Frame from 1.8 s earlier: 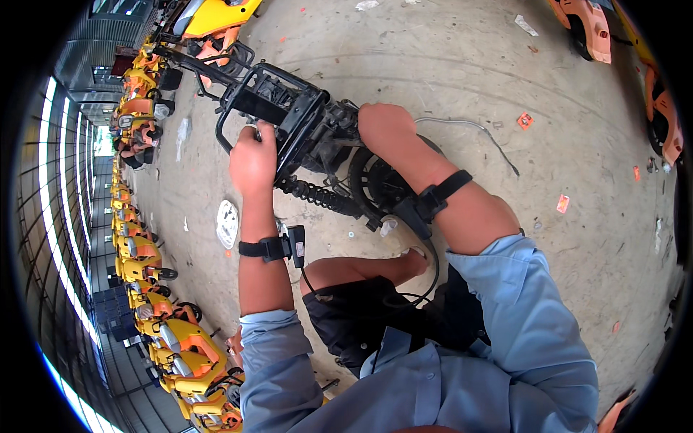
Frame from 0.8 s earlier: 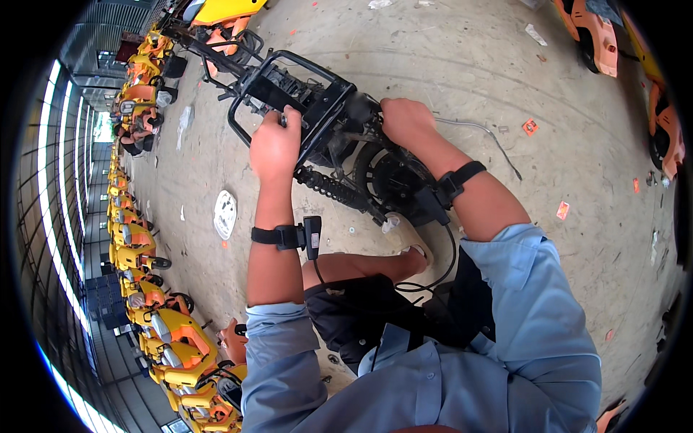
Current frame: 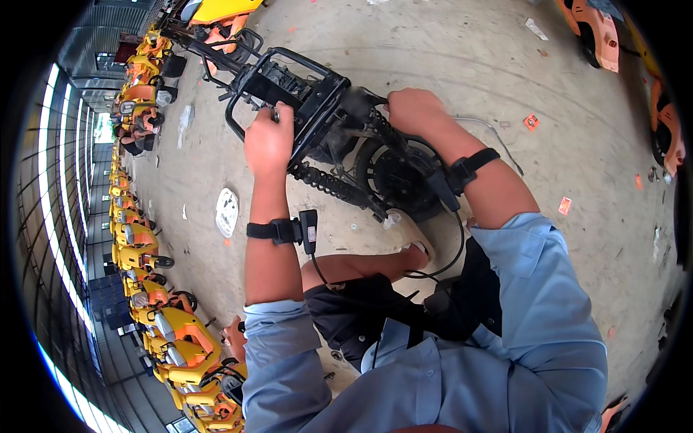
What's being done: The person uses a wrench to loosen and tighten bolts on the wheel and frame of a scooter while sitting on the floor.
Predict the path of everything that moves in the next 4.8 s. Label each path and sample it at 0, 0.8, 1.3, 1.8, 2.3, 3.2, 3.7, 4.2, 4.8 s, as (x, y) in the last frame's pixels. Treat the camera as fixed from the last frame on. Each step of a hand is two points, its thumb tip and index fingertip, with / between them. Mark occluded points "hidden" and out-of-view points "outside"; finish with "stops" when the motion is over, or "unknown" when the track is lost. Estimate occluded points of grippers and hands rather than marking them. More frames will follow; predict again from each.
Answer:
dark metal wrench: (381, 101) (379, 100) (377, 99) (376, 97) (373, 95) (375, 96) (374, 97) (396, 103) (398, 107)
right hand: (393, 111)/(400, 112) (400, 114)/(400, 113) (400, 114)/(398, 113) (389, 112)/(389, 107) (390, 106)/(388, 108) (378, 102)/(389, 101) (377, 104)/(389, 104) (411, 118)/(418, 117) (410, 120)/(420, 120)

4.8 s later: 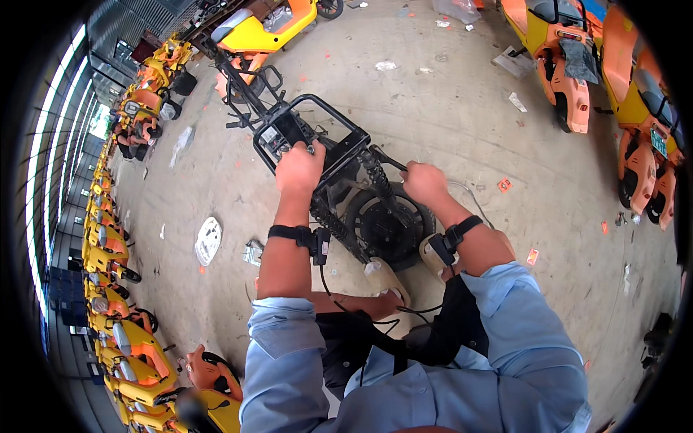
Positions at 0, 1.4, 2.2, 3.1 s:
dark metal wrench: (395, 163) (424, 163) (419, 183) (421, 239)
black stripped scooter frame: (335, 154) (327, 153) (324, 144) (315, 152)
left hand: (316, 142)/(305, 155) (304, 137)/(293, 145) (306, 124)/(292, 128) (290, 140)/(277, 150)
right hand: (404, 175)/(411, 176) (438, 166)/(440, 165) (435, 204)/(438, 202) (434, 248)/(433, 246)

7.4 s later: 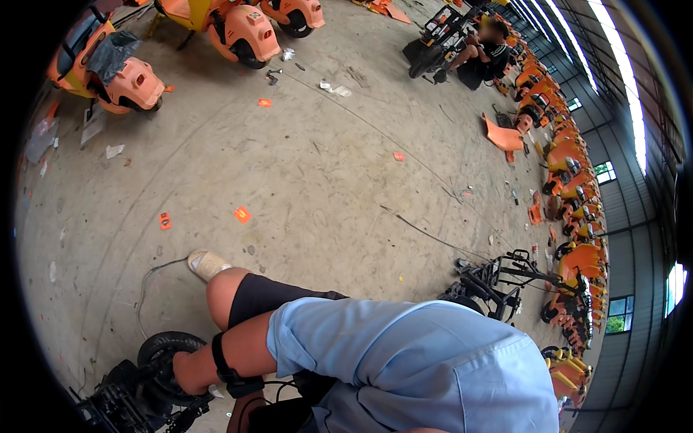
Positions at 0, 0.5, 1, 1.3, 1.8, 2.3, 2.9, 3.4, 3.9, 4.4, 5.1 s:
right hand: (203, 383)/(195, 383) (200, 383)/(192, 383) (206, 382)/(197, 381) (210, 376)/(210, 376) (215, 378)/(215, 377) (220, 380)/(219, 382) (219, 378)/(219, 378) (217, 376)/(216, 375) stops

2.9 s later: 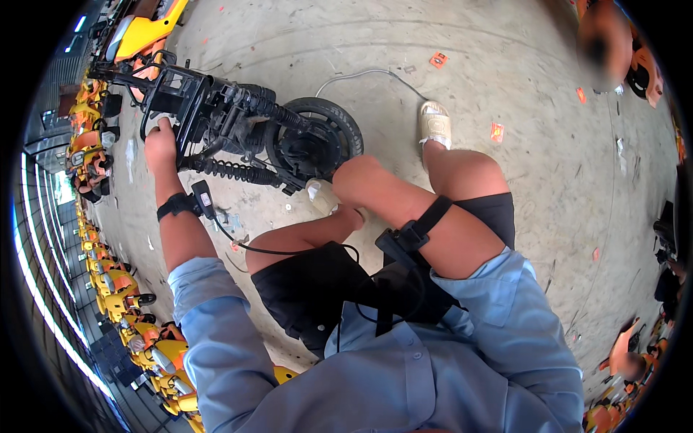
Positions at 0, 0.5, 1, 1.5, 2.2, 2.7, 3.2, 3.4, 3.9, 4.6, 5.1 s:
black stripped scooter frame: (198, 109) (199, 107) (202, 105) (201, 104) (199, 106) (199, 108) (203, 125) (204, 123) (205, 131) stops
left hand: (164, 119)/(166, 130) (160, 115)/(164, 131) (164, 111)/(166, 127) (163, 111)/(165, 127) (164, 113)/(166, 128) (163, 117)/(167, 130) (170, 139)/(176, 151) (167, 139)/(175, 150) (168, 146)/(177, 156) stops
right hand: (355, 194)/(351, 193) (356, 190)/(353, 189) (354, 188)/(352, 187) (361, 183)/(357, 182) (356, 185)/(353, 184) (352, 183)/(349, 182) (354, 176)/(353, 175) (357, 178)/(355, 178) stops

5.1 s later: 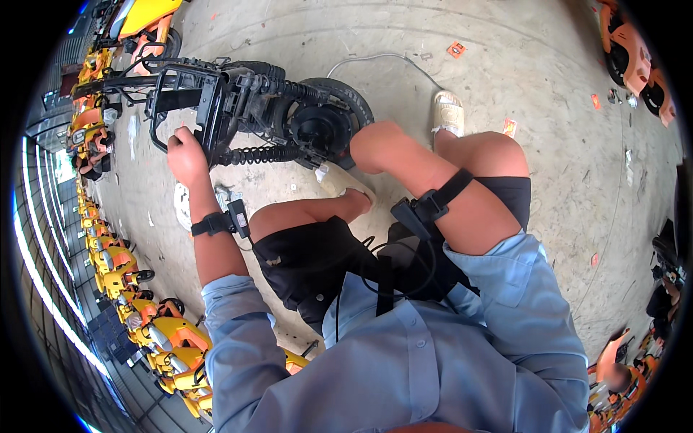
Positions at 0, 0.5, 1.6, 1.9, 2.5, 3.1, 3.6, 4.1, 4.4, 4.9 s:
black stripped scooter frame: (219, 110) (218, 111) (221, 114) (221, 114) (214, 95) stops
left hand: (179, 126)/(187, 136) (179, 127)/(187, 136) (181, 132)/(189, 140) (182, 131)/(190, 140) (176, 104)/(180, 115) (176, 99)/(179, 112) (176, 103)/(177, 114) (173, 104)/(174, 114) (174, 103)/(175, 114) (178, 105)/(180, 116)
right hand: (378, 160)/(373, 162) (377, 165)/(371, 164) (376, 160)/(370, 160) (376, 163)/(369, 162) (374, 167)/(368, 166) (374, 165)/(369, 163) (357, 166)/(353, 161) (329, 181)/(323, 177) (333, 168)/(331, 168) (351, 158)/(348, 158)

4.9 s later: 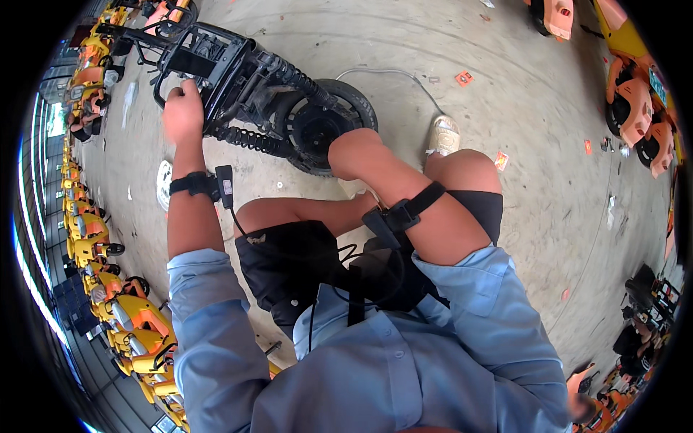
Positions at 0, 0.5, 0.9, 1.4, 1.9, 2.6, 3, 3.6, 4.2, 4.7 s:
right hand: (351, 167)/(347, 167) (365, 170)/(361, 171) (369, 174)/(366, 175) (368, 176)/(365, 176) (364, 177)/(361, 178) (369, 182)/(365, 183) (369, 184)/(365, 186) (362, 185)/(356, 185) (359, 177)/(358, 178) (365, 175)/(361, 175)

